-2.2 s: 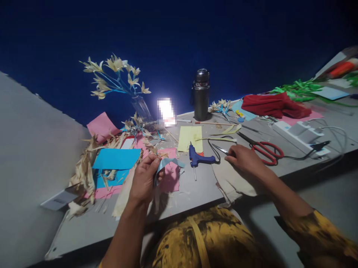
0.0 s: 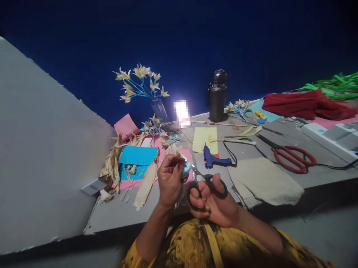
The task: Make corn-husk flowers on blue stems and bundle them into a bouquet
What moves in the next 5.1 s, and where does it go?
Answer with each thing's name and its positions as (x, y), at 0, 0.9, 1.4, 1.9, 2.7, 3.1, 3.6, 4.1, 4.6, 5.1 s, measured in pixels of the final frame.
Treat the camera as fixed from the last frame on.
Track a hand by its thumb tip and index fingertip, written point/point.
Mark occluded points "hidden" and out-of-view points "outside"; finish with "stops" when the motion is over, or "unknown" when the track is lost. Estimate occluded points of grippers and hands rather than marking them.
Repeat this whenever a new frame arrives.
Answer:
black-handled scissors: (202, 182) (189, 144) (187, 142) (180, 166) (202, 149) (204, 148) (250, 157) (243, 157) (247, 151) (247, 153)
corn-husk flower on a thin stem: (177, 156) (157, 151) (150, 155) (149, 156) (149, 164) (159, 164) (176, 156) (189, 154) (183, 155) (192, 155)
short light-blue paper strip: hidden hidden hidden hidden (175, 168) (179, 171) (190, 164) (202, 162) (194, 165) (204, 162)
long curled light-blue paper strip: (186, 169) (170, 170) (159, 169) (157, 174) (161, 167) (163, 164) stops
left hand: (184, 159)/(179, 162) (163, 155)/(161, 158) (150, 157)/(150, 161) (152, 155)/(152, 159) (161, 169)/(160, 172) (171, 172)/(168, 173) (184, 159)/(181, 163) (197, 158)/(193, 162) (188, 160)/(186, 165) (199, 157)/(195, 162)
right hand: (213, 175)/(198, 199) (175, 156)/(180, 151) (166, 156)/(174, 152) (162, 182)/(170, 175) (182, 164)/(189, 159) (186, 162)/(191, 157) (247, 166)/(256, 164) (247, 163)/(252, 162) (253, 156)/(250, 152) (246, 155)/(242, 155)

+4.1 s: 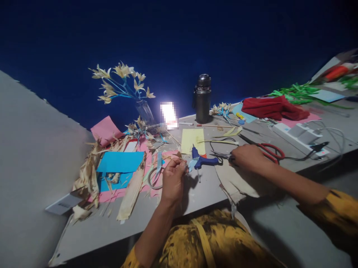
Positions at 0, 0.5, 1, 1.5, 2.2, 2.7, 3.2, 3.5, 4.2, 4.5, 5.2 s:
blue hot glue gun: (201, 159) (201, 159) (201, 159) (201, 159) (201, 159) (201, 159) (201, 159) (197, 160) (207, 150) (210, 150) (211, 153)
corn-husk flower on a thin stem: (178, 157) (172, 159) (181, 158) (184, 161) (174, 166) (172, 165) (176, 162) (171, 152) (176, 135) (180, 137) (180, 139)
short light-blue paper strip: (191, 165) (184, 168) (194, 164) (203, 169) (191, 183) (192, 186) (183, 181) (177, 173) (184, 152) (186, 156) (186, 157)
left hand: (186, 161)/(183, 165) (178, 164)/(176, 168) (188, 160)/(185, 165) (189, 167)/(187, 173) (184, 177)/(180, 175) (182, 172)/(180, 173) (181, 168)/(176, 171) (174, 159)/(169, 163) (182, 141)/(177, 145) (184, 142)/(179, 146) (183, 144)/(179, 148)
right hand: (232, 162)/(236, 161) (237, 155)/(234, 152) (231, 155)/(228, 155) (202, 151)/(204, 155) (186, 167)/(189, 170) (183, 169)/(187, 173) (192, 161)/(192, 168) (205, 167)/(203, 159) (208, 160)/(204, 157) stops

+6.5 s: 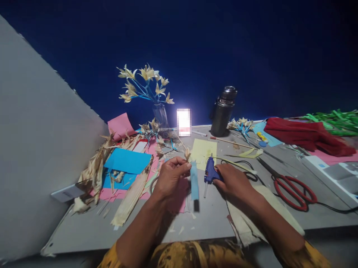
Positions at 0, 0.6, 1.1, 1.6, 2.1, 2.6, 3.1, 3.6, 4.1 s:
blue hot glue gun: (211, 171) (207, 185) stops
corn-husk flower on a thin stem: (187, 156) (176, 166) (186, 173) (180, 170) (185, 171) (184, 173) (189, 173) (190, 172) (185, 173)
short light-blue paper strip: (195, 181) (206, 190) (200, 201) (197, 199) (198, 199) (198, 207) (201, 205) (200, 203) (198, 208)
left hand: (195, 165)/(186, 167) (187, 176)/(184, 175) (189, 187)/(186, 186) (186, 180)/(186, 183) (189, 183)/(188, 188) (192, 186)/(187, 190) (195, 187)/(191, 182) (191, 182)/(187, 181) (190, 185)/(186, 184)
right hand: (218, 179)/(217, 175) (198, 175)/(201, 175) (188, 182)/(190, 180) (187, 179)/(188, 179) (188, 180)/(189, 181) (188, 185)/(189, 184) (190, 185)/(192, 186) (191, 180)/(193, 184) (191, 183)/(190, 186)

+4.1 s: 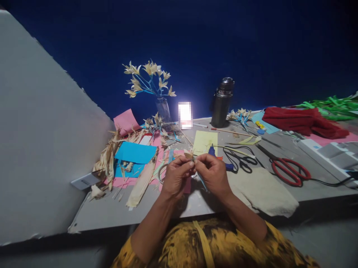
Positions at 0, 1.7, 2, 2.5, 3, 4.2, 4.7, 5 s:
corn-husk flower on a thin stem: (190, 155) (183, 160) (183, 162) (184, 162) (185, 157) (176, 165) (185, 160) (182, 161)
short light-blue paper strip: (202, 182) (188, 168) (187, 170) (189, 168) (189, 164) (179, 175) (186, 169) (188, 164)
left hand: (194, 163)/(191, 164) (191, 165)/(186, 165) (189, 167)/(186, 167) (190, 168)/(189, 168) (189, 169)/(188, 171) (180, 174)/(175, 174) (184, 169)/(182, 168) (191, 170)/(188, 170)
right hand: (195, 162)/(194, 165) (193, 168)/(189, 171) (191, 170)/(187, 172) (193, 169)/(187, 172) (192, 168)/(191, 170) (183, 175)/(185, 179) (188, 169)/(189, 172) (196, 168)/(190, 168)

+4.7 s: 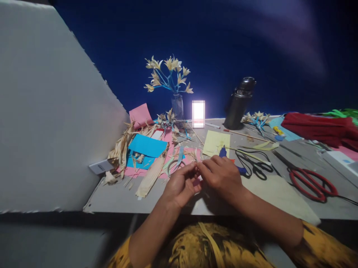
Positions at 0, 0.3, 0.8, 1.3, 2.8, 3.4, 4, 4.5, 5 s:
corn-husk flower on a thin stem: (197, 157) (195, 157) (188, 158) (179, 160) (179, 158) (179, 163) (178, 159) (192, 158) (192, 150)
short light-blue paper strip: (198, 166) (201, 161) (193, 164) (188, 171) (192, 167) (191, 174) (195, 174) (210, 173) (210, 166)
left hand: (196, 165)/(194, 165) (204, 167)/(201, 167) (195, 167)/(195, 170) (185, 164)/(183, 171) (188, 167)/(187, 170) (190, 168)/(186, 173) (191, 167)/(186, 172) (203, 165)/(196, 169) (203, 158)/(197, 162)
right hand: (201, 166)/(201, 169) (210, 166)/(203, 165) (199, 170)/(194, 169) (191, 172)/(190, 174) (196, 172)/(195, 180) (195, 175)/(191, 181) (199, 176)/(197, 181) (230, 167)/(230, 163) (232, 161)/(232, 157)

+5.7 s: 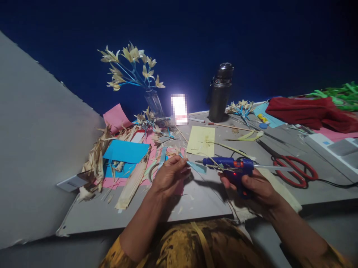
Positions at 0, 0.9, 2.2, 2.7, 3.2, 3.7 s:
blue hot glue gun: (234, 167) (234, 170) (209, 156) (205, 162) stops
corn-husk flower on a thin stem: (174, 153) (175, 152) (162, 157) (167, 160) (167, 162) (168, 158)
short light-blue paper strip: (196, 167) (194, 167) (187, 174) (185, 179) (185, 174) (184, 174)
left hand: (187, 159)/(184, 163) (187, 160)/(185, 161) (172, 168)/(173, 167) (177, 172)/(177, 175) (178, 169)/(174, 176) (180, 163)/(174, 171)
right hand: (241, 176)/(224, 176) (241, 182)/(225, 186) (212, 163)/(213, 158) (190, 181)/(193, 186) (194, 177)/(194, 183) (188, 178)/(191, 184)

